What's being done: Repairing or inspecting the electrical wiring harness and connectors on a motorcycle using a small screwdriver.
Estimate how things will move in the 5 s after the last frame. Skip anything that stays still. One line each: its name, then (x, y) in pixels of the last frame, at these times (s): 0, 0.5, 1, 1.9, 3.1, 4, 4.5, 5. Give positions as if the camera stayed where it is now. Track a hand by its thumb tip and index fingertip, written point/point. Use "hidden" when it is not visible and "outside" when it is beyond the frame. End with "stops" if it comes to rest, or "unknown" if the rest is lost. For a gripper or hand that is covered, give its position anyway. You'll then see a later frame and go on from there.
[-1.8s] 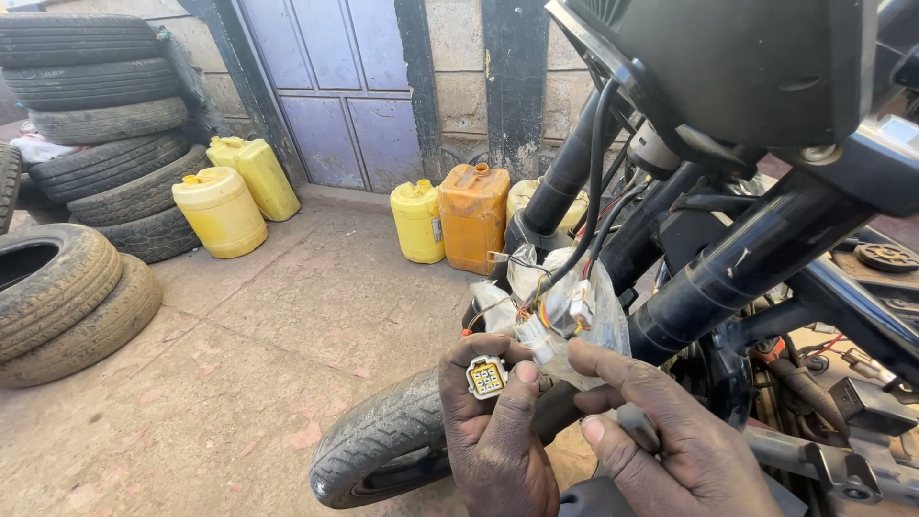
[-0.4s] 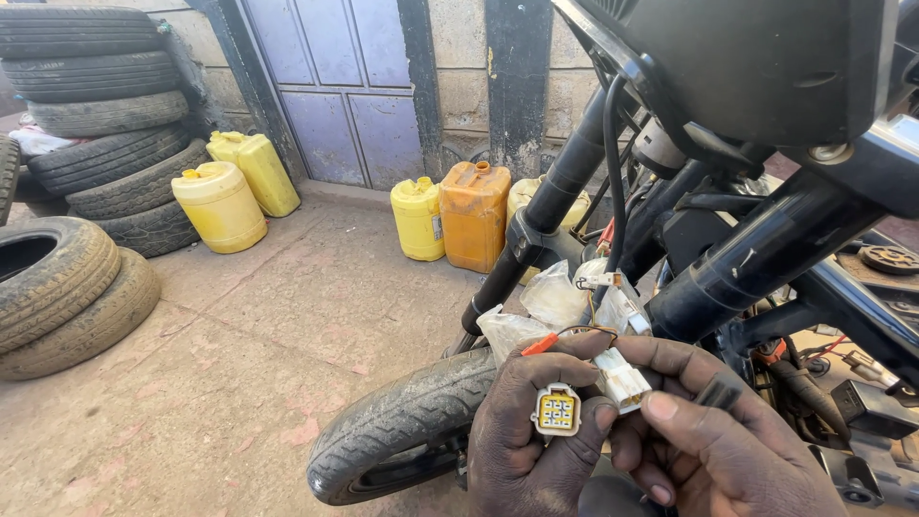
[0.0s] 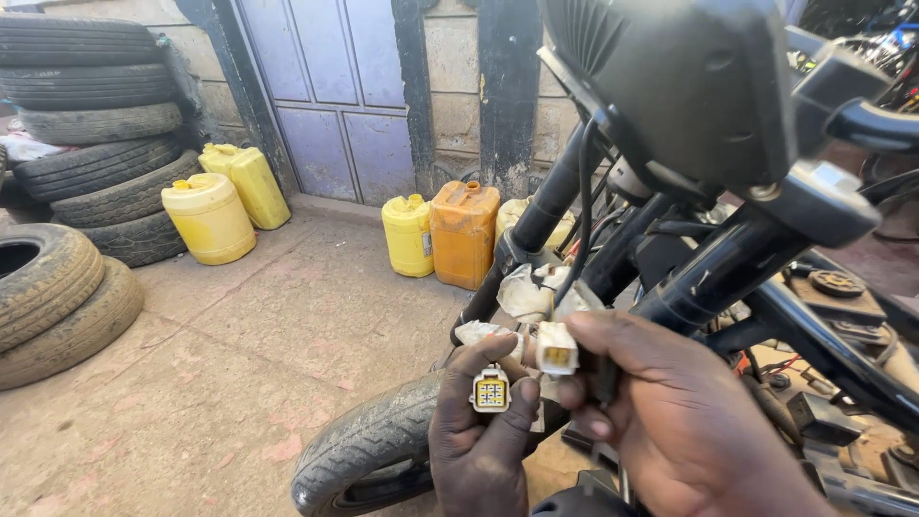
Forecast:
white nine-pin plug with yellow face: (491, 391) (514, 378) (546, 397) (526, 391) (540, 393) (524, 384) (555, 416) (559, 412)
large white connector socket: (556, 349) (574, 373) (590, 381) (576, 378) (567, 370) (546, 360) (578, 390) (579, 391)
small black-handled screwdriver: (609, 402) (601, 410) (604, 416) (612, 408) (604, 424) (555, 418) hidden hidden
left hand: (536, 387)/(511, 342) (533, 408)/(510, 338) (576, 420)/(541, 370) (536, 424)/(520, 365) (567, 420)/(545, 367) (534, 408)/(528, 355) (546, 426)/(558, 385) (554, 420)/(557, 376)
right hand: (576, 319)/(561, 340) (601, 360)/(575, 333) (614, 369)/(574, 334) (596, 388)/(573, 329) (575, 397)/(563, 334) (530, 420)/(582, 432) (526, 439)/(574, 350) (538, 420)/(597, 397)

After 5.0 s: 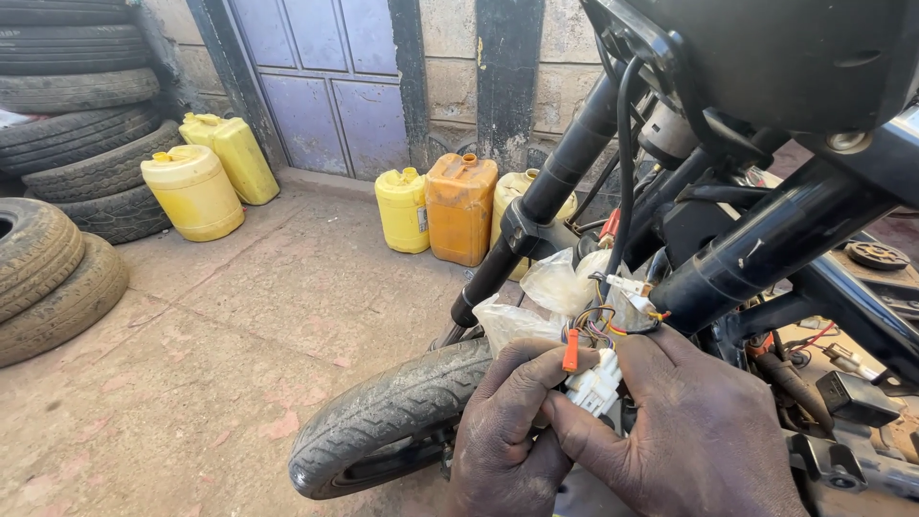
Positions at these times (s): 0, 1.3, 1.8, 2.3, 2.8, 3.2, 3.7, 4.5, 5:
white nine-pin plug with yellow face: (590, 393) (572, 389) (581, 390) (585, 389) (577, 386) (580, 387) (582, 385) (572, 378) (502, 346)
large white connector socket: (606, 369) (592, 361) (600, 362) (604, 361) (596, 358) (598, 360) (599, 358) (590, 354) (516, 323)
small black-handled screwdriver: hidden hidden (717, 405) (716, 408) (711, 409) (710, 410) (708, 412) (742, 433) (788, 486)
left hand: (584, 403)/(588, 353) (589, 418)/(572, 350) (598, 421)/(578, 349) (601, 418)/(588, 353) (591, 415)/(572, 352) (592, 417)/(572, 350) (592, 416)/(572, 350) (558, 403)/(556, 341) (474, 354)/(488, 320)
right hand: (557, 400)/(620, 375) (586, 425)/(600, 423) (571, 447)/(578, 423) (572, 450)/(565, 393) (569, 451)/(579, 427) (572, 451)/(571, 427) (573, 455)/(573, 424) (575, 468)/(609, 478) (598, 502)/(615, 511)

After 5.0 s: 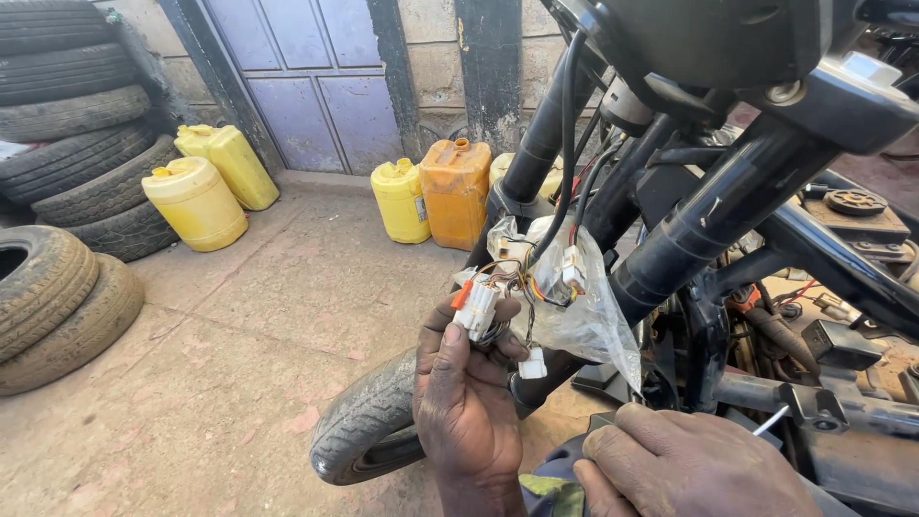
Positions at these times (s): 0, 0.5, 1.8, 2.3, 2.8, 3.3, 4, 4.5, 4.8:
white nine-pin plug with yellow face: (472, 319) (472, 312) (501, 306) stops
large white connector socket: (484, 296) (486, 291) (532, 279) stops
small black-handled screwdriver: (761, 428) (779, 447) (795, 451) (789, 452) (788, 451) (786, 447) (781, 446) (714, 416) (615, 349)
small white plug with red and yellow wires: (572, 276) (572, 276) (572, 276) (572, 276) (614, 271) (619, 272) (597, 274) stops
left hand: (455, 330)/(468, 298) (450, 331)/(449, 298) (501, 317)/(456, 313) (571, 311)/(540, 260) (570, 316)/(549, 270) (580, 307)/(558, 274) (551, 301)/(587, 326) (550, 299)/(593, 331) (552, 299)/(597, 331)
right hand: (585, 458)/(602, 465) (598, 463)/(640, 508) (602, 446)/(616, 365) (603, 456)/(603, 411) (604, 452)/(607, 389) (606, 431)/(607, 426) (598, 441)/(605, 437) (653, 392)/(624, 355) (597, 247)/(590, 261)

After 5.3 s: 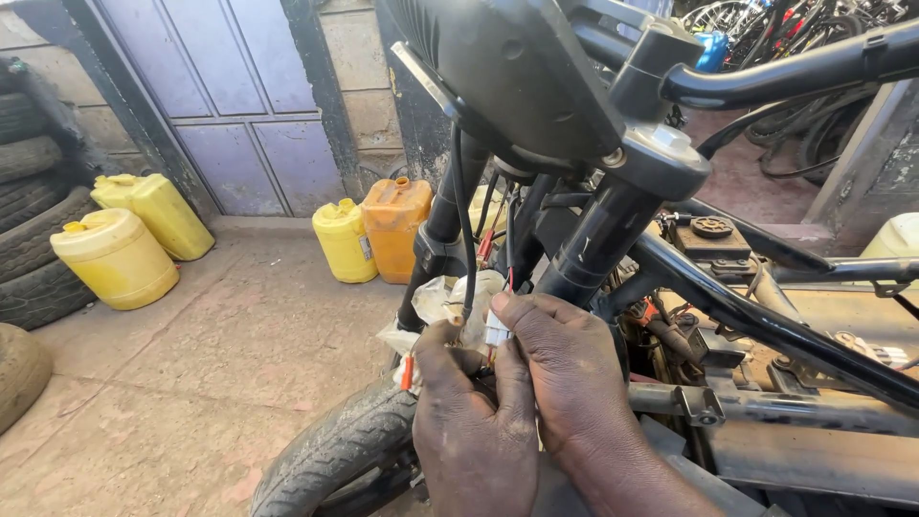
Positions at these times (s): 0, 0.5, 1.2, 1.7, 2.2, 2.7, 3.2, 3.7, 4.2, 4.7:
small black-handled screwdriver: hidden hidden hidden hidden hidden hidden (590, 387) (532, 395) (541, 387) (537, 387)
left hand: (510, 348)/(455, 324) (504, 337)/(489, 348) (507, 339)/(484, 300) (504, 336)/(499, 354) (497, 330)/(494, 356) (506, 326)/(510, 327) (491, 342)/(493, 375) (464, 327)/(498, 350) (462, 324)/(509, 351) (471, 323)/(508, 348)
right hand: (498, 297)/(495, 324) (496, 301)/(516, 346) (512, 297)/(510, 323) (514, 299)/(525, 329) (514, 301)/(518, 329) (525, 294)/(489, 303) (571, 355)/(545, 359) (554, 428)/(540, 379) (544, 403)/(518, 353) (538, 412)/(524, 340)

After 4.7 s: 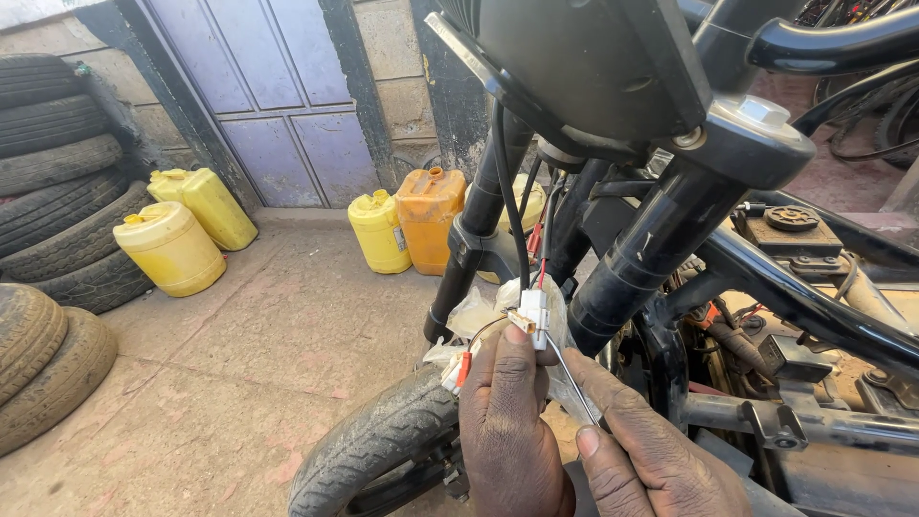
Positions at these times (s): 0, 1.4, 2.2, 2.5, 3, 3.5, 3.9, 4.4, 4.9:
small black-handled screwdriver: (586, 405) (661, 369) (588, 408) (588, 407) (638, 378) (597, 394) (592, 386) (597, 384) (600, 383)
small white plug with red and yellow wires: (536, 333) (550, 344) (545, 341) (546, 341) (552, 344) (547, 340) (539, 340) (517, 333) (543, 340)
left hand: (510, 329)/(551, 357) (530, 340)/(557, 380) (518, 342)/(556, 366) (523, 344)/(555, 365) (537, 341)/(559, 383) (529, 342)/(549, 386) (550, 357)/(541, 338) (536, 346)/(510, 322) (547, 356)/(561, 339)
right hand: (587, 434)/(571, 351) (675, 403)/(620, 347) (598, 457)/(572, 364) (596, 451)/(572, 355) (653, 393)/(600, 347) (600, 428)/(557, 358) (602, 416)/(562, 356) (604, 404)/(582, 363) (608, 401)/(586, 356)

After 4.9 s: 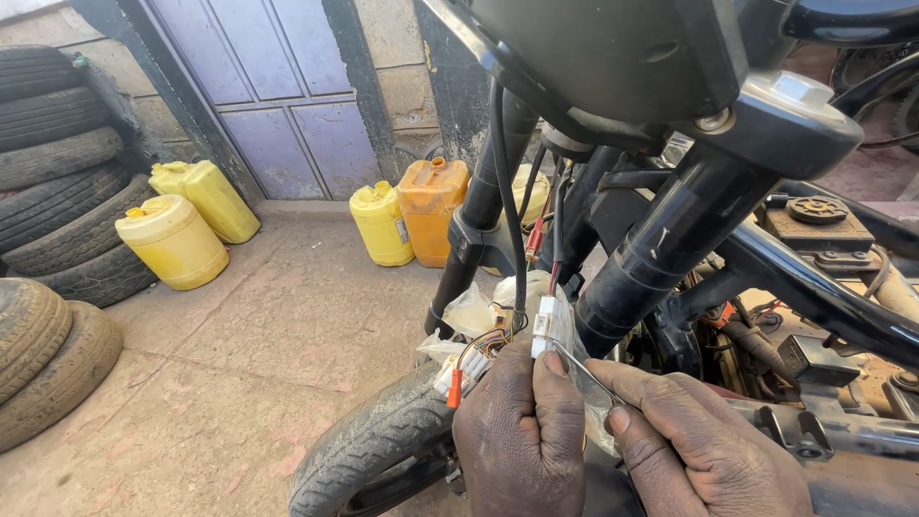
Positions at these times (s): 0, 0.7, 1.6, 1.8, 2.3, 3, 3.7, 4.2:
left hand: (549, 361)/(564, 341) (554, 363)/(574, 374) (553, 353)/(556, 408) (552, 353)/(572, 356) (554, 354)/(572, 362) (557, 361)/(555, 357) (526, 342)/(584, 373) (543, 343)/(567, 375)
right hand: (615, 409)/(591, 360) (619, 421)/(585, 372) (606, 406)/(576, 338) (614, 409)/(582, 353) (610, 418)/(580, 355) (613, 416)/(574, 357) (627, 436)/(588, 345) (612, 418)/(586, 336)

